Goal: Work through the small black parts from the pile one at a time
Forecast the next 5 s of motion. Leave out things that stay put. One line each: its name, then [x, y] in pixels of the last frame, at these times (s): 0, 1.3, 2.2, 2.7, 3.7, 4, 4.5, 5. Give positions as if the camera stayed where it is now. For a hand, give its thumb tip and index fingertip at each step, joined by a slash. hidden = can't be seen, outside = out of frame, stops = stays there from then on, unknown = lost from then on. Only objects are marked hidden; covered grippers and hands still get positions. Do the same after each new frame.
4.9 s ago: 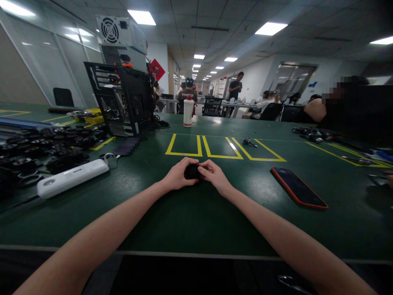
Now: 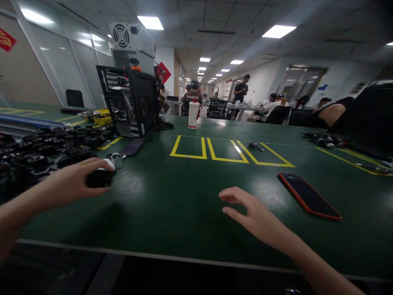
right hand: [226, 208]/[219, 198] [206, 176]/[204, 167] [206, 177]/[204, 167] [206, 173]/[205, 166] stops

